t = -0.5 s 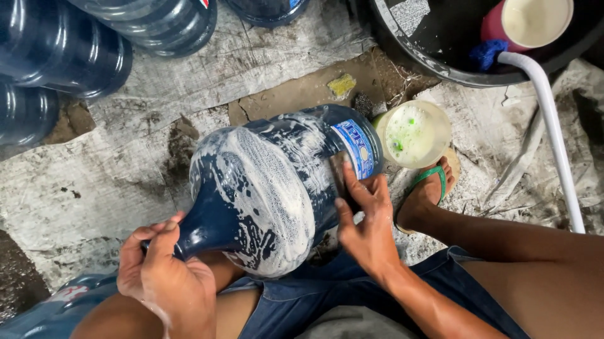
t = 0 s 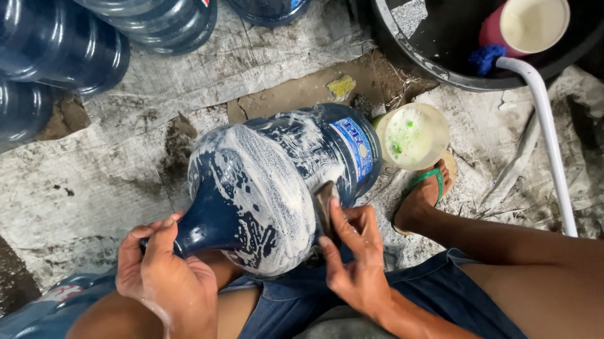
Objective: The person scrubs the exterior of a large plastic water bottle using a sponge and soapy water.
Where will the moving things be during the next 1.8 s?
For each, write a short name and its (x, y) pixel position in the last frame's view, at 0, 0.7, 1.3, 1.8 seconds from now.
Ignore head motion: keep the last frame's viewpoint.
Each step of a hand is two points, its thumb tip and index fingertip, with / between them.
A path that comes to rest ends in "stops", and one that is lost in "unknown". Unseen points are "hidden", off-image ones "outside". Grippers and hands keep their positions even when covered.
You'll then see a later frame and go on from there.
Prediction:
dark scrubbing sponge: (324, 207) (330, 209) (327, 220) (344, 209)
right hand: (327, 234)/(339, 193) (332, 223)/(352, 187) (322, 243)/(338, 207) (336, 235)/(351, 198)

